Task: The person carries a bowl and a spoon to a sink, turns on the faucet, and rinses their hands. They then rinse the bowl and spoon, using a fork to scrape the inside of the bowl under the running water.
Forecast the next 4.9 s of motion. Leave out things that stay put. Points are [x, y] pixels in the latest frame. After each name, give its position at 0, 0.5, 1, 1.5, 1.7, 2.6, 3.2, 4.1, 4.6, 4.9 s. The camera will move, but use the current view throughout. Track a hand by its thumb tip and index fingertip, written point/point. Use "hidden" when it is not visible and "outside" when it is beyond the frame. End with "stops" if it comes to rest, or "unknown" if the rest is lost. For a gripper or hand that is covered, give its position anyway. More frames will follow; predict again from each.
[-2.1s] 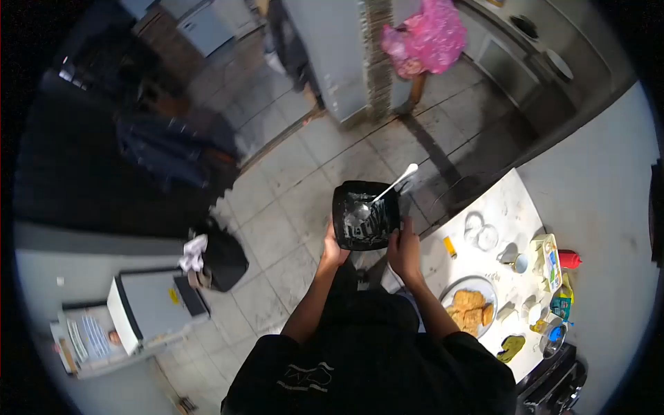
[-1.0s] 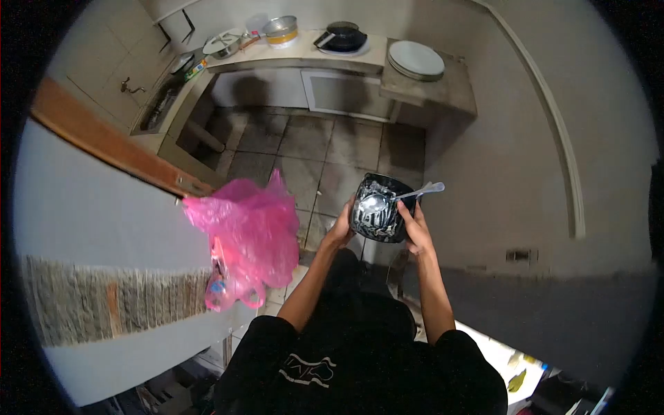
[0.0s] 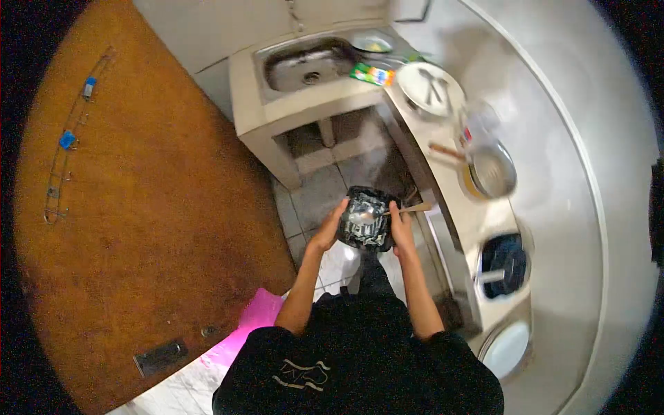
black square bowl: [367, 219] [337, 144] [317, 84] [313, 91] [309, 88] [305, 84] stops
metal spoon: [396, 212] [360, 127] [338, 76] [328, 80] [323, 77] hidden hidden hidden hidden hidden
left hand: [343, 202]/[356, 202] [307, 140]/[317, 145] [295, 71]/[304, 81] [295, 87]/[302, 97] [298, 81]/[297, 89] [308, 60]/[309, 62] [308, 65]/[308, 66] [304, 60]/[307, 64] [302, 66]/[296, 70] [308, 60]/[304, 59]
right hand: [393, 202]/[391, 204] [348, 115]/[351, 126] [332, 78]/[336, 85] [319, 80]/[323, 85] [316, 83]/[319, 85] [312, 7]/[315, 11] [312, 47]/[308, 52] [316, 72]/[309, 80] [312, 67]/[309, 72] [318, 68]/[316, 71]

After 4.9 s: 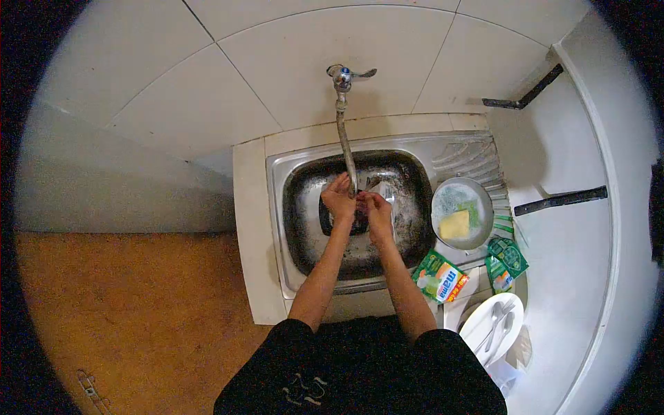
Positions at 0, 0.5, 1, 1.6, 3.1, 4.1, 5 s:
left hand: [353, 182]/[347, 175] [357, 197]/[351, 186] [353, 198]/[349, 186] [360, 198]/[360, 191] [357, 193]/[357, 191] [354, 204]/[350, 195] [352, 196]/[350, 190]

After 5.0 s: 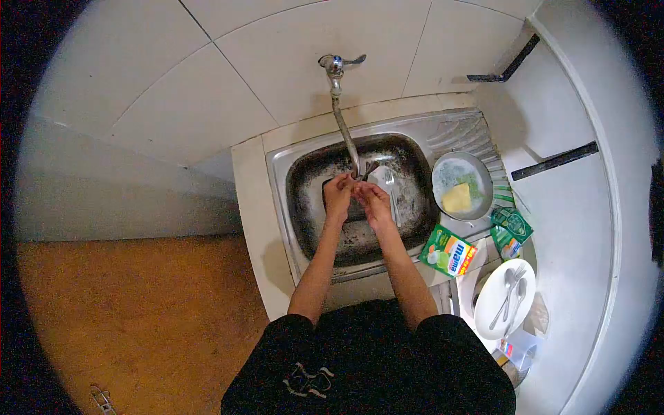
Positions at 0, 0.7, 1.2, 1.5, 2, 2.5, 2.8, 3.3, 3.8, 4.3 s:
left hand: [354, 180]/[351, 175] [363, 158]/[355, 159] [357, 166]/[351, 166] [325, 193]/[315, 190] [330, 207]/[326, 196] [331, 200]/[327, 185] [327, 207]/[323, 190] [330, 203]/[319, 183] [329, 205]/[324, 181] [329, 202]/[327, 178]
right hand: [366, 186]/[361, 184] [365, 161]/[346, 158] [370, 172]/[375, 155] [368, 183]/[377, 173] [371, 220]/[376, 216] [391, 220]/[388, 207] [390, 220]/[389, 211] [384, 228]/[382, 219] [379, 232]/[378, 224] [378, 231]/[377, 228]

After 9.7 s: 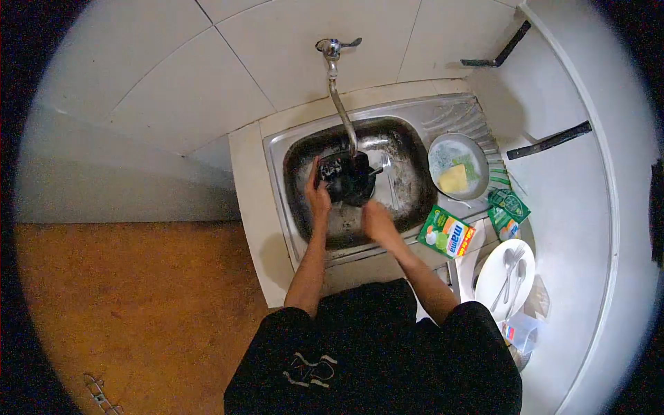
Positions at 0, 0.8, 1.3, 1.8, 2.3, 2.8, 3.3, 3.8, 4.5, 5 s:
black square bowl: [343, 177] [347, 180] [349, 179] [353, 181] [352, 180] [352, 183] [346, 181] [349, 188] [359, 190] [356, 190]
metal spoon: [357, 201] [360, 198] [359, 206] [354, 209] [356, 206] [359, 202] [359, 199] [363, 184] [360, 197] [357, 200]
left hand: [324, 184]/[319, 158] [330, 183]/[322, 167] [330, 179]/[331, 170] [335, 180]/[335, 168] [333, 179]/[328, 167] [332, 182]/[328, 173] [323, 177]/[331, 173] [324, 184]/[333, 182] [337, 185]/[342, 184] [332, 183]/[343, 183]
right hand: [365, 217]/[367, 213] [368, 218]/[369, 212] [374, 220]/[374, 222] [368, 230]/[365, 221] [364, 225]/[365, 220] [368, 222]/[367, 220] [373, 223]/[373, 213] [377, 202]/[374, 184] [373, 216]/[373, 213] [373, 219]/[373, 216]

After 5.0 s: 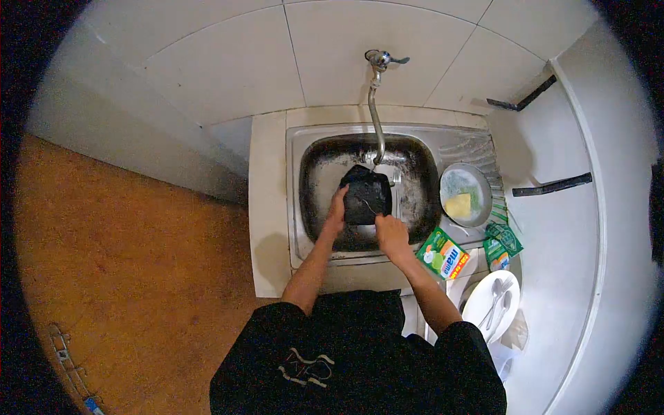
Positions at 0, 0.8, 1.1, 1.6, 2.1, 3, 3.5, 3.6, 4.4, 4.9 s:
left hand: [346, 187]/[355, 189] [344, 187]/[351, 190] [346, 184]/[357, 187] [348, 184]/[358, 188] [345, 183]/[354, 187] [350, 180]/[340, 165] stops
right hand: [382, 227]/[382, 225] [385, 201]/[387, 201] [384, 195]/[384, 192] [387, 200]/[385, 196] [391, 208]/[388, 205] [376, 207]/[372, 199] [379, 203]/[377, 196] [377, 206]/[375, 199] [388, 206]/[387, 208] [392, 202]/[387, 205]

